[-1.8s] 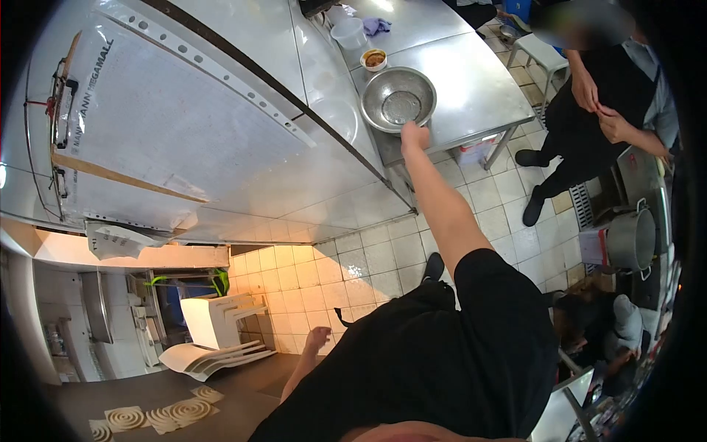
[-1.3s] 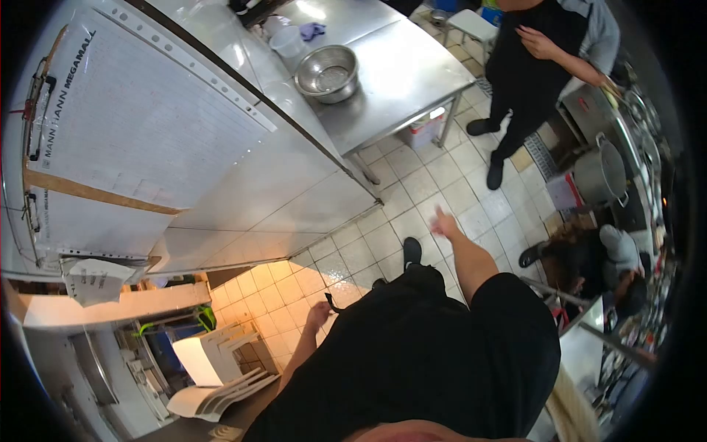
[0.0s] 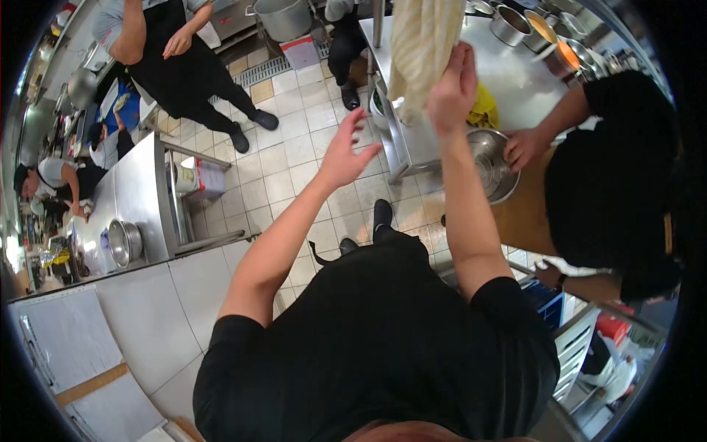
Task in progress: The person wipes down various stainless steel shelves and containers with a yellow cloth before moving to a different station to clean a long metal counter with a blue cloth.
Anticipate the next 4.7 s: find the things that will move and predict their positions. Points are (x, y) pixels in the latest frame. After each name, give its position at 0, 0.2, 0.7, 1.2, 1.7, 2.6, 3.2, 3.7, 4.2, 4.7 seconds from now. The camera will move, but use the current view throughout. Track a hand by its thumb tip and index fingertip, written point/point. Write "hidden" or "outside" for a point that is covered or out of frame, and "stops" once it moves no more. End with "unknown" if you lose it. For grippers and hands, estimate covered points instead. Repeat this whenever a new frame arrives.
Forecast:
cream striped towel: (425, 46) (413, 37) (467, 10) (489, 22) (488, 22) (464, 29) (468, 11) (448, 25) outside (372, 24)
left hand: (379, 143)/(363, 113) (397, 112)/(395, 93) (358, 82)/(367, 66) (385, 94)/(390, 90) (371, 63)/(379, 56) (390, 69)/(397, 64) (386, 64)/(396, 61) (378, 63)/(392, 54) (381, 51)/(391, 43) (346, 140)/(333, 142)
right hand: (443, 60)/(454, 52) (389, 46)/(379, 44) (375, 39)/(368, 36) (405, 44)/(414, 43) (398, 30)/(402, 37) (410, 32)/(415, 42) (401, 22)/(406, 35) (415, 65)/(412, 69) (452, 161)/(462, 164) (482, 139)/(487, 136)

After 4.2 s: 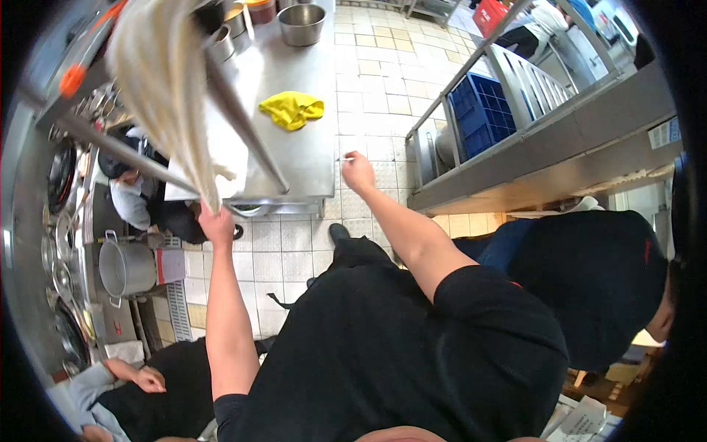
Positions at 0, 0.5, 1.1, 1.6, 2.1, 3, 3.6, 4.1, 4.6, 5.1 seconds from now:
cream striped towel: (168, 88) (196, 212) (196, 212) (196, 212) (196, 212) hidden hidden hidden hidden hidden
yellow cloth: (292, 108) (314, 97) outside outside outside outside outside outside outside outside
left hand: (219, 206)/(212, 192) (290, 261)/(289, 273) (353, 56)/(361, 65) outside outside outside outside outside outside outside
right hand: (342, 166)/(346, 155) (325, 127)/(323, 119) (396, 21)/(387, 22) outside outside outside outside outside outside outside

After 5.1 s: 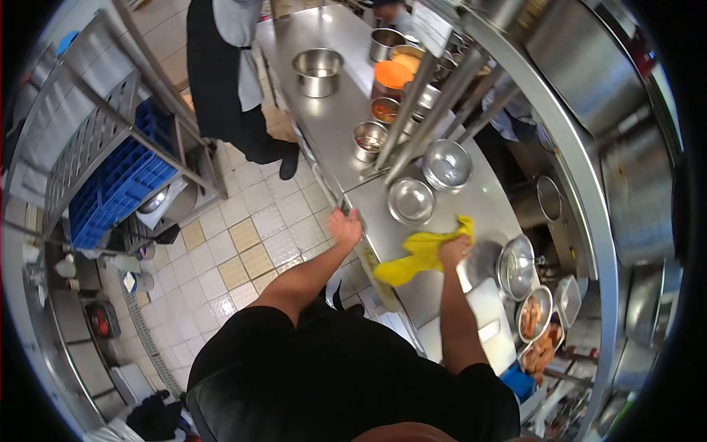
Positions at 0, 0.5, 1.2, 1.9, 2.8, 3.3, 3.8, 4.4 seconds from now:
yellow cloth: (424, 253) (452, 244) (477, 203) (444, 263) (391, 251) (305, 175) (323, 118) (370, 232)
left hand: (355, 210)/(341, 208) (353, 197)/(349, 206) (353, 197)/(349, 206) (353, 197)/(350, 206) (353, 202)/(350, 208) (241, 225)/(236, 231) (260, 245)/(259, 251) (273, 257)/(272, 258)
right hand: (448, 237)/(460, 235) (471, 214)/(483, 222) (471, 149)/(469, 143) (432, 246)/(432, 240) (362, 267)/(366, 243) (312, 159)/(313, 156) (313, 136)/(321, 123) (384, 245)/(388, 226)

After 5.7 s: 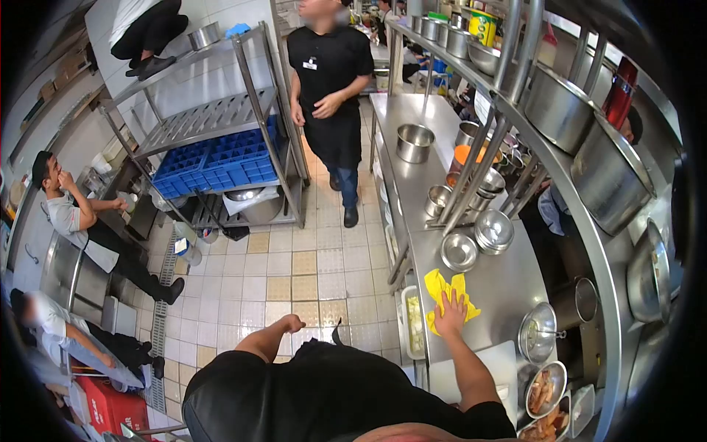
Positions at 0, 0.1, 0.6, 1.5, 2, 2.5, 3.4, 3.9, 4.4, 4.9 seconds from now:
yellow cloth: (449, 298) (447, 300) (438, 313) (435, 310) (423, 270) (402, 217) (395, 162) (433, 177) (441, 146) (442, 129)
empty straight-sided steel pot: (414, 143) (414, 143) (414, 143) (414, 143) (414, 143) (414, 143) (414, 143) (414, 139) (395, 119) (393, 119)
left hand: (301, 326)/(297, 329) (298, 324)/(295, 327) (275, 351)/(273, 352) (301, 354)/(299, 351) (323, 332)/(318, 338) (303, 297)/(301, 302) (354, 159)/(356, 151) (395, 136)/(396, 130) (378, 113)/(379, 110) (376, 113)/(379, 110)
right hand: (437, 308)/(444, 293) (435, 311)/(440, 294) (414, 327)/(436, 308) (418, 332)/(431, 306) (413, 284)/(412, 264) (392, 235)/(395, 212) (390, 166)/(397, 161) (424, 175)/(436, 180) (431, 137)/(450, 146) (441, 125)/(442, 126)

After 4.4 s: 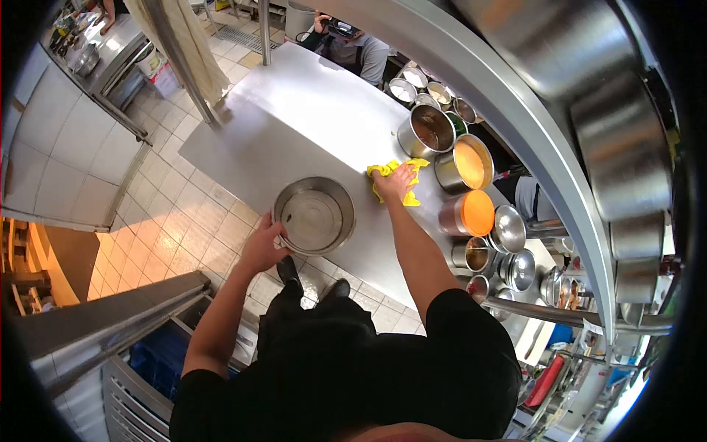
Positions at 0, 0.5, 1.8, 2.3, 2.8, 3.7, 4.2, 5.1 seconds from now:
yellow cloth: (398, 181) (377, 144) (412, 251) (418, 265) (411, 222) (221, 132) (317, 166) (367, 252)
empty straight-sided steel pot: (314, 215) (313, 220) (316, 180) (362, 184) (313, 185) (187, 199) (222, 174) (395, 172)
left hand: (291, 250)/(282, 237) (285, 250)/(279, 236) (306, 224)/(293, 213) (345, 228)/(333, 214) (308, 231)/(296, 223) (196, 245)/(182, 241) (227, 219)/(212, 213) (358, 201)/(351, 168)
right hand: (370, 171)/(403, 166) (371, 136)/(371, 136) (389, 252)/(410, 241) (398, 268)/(414, 255) (398, 211)/(416, 209) (200, 144)/(206, 121) (299, 175)/(308, 160) (346, 260)/(361, 240)

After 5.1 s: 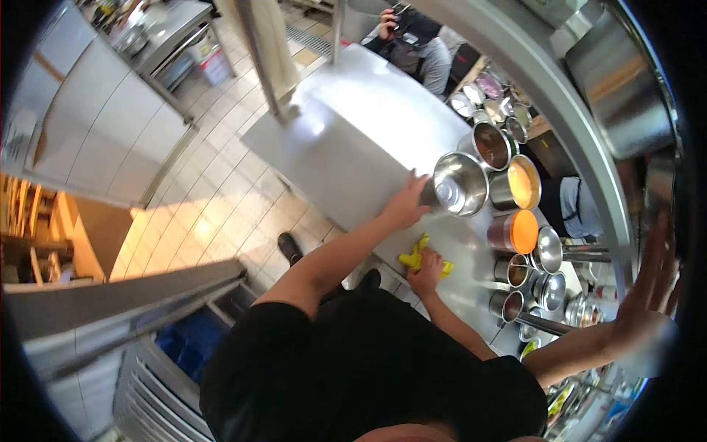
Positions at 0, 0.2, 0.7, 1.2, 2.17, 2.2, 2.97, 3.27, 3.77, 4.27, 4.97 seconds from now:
cream striped towel: (263, 46) (263, 46) (263, 46) (263, 46) outside outside outside outside stops
yellow cloth: (424, 259) (379, 232) (296, 149) (304, 141) stops
left hand: (423, 209)/(420, 177) (351, 197)/(346, 171) (199, 184)/(189, 174) (171, 175)/(164, 167) (155, 118)/(155, 122) (154, 117)/(153, 122) (180, 64)/(180, 68) (181, 57)/(180, 59) (204, 1)/(203, 0) (188, 0)/(177, 4) (183, 2)/(176, 8)
right hand: (402, 264)/(419, 246) (358, 243)/(368, 223) (285, 159)/(286, 140) (248, 130)/(255, 96) outside outside (308, 9)/(318, 11) (286, 65)/(286, 71) (297, 10)/(299, 12) (286, 20)/(286, 23) outside

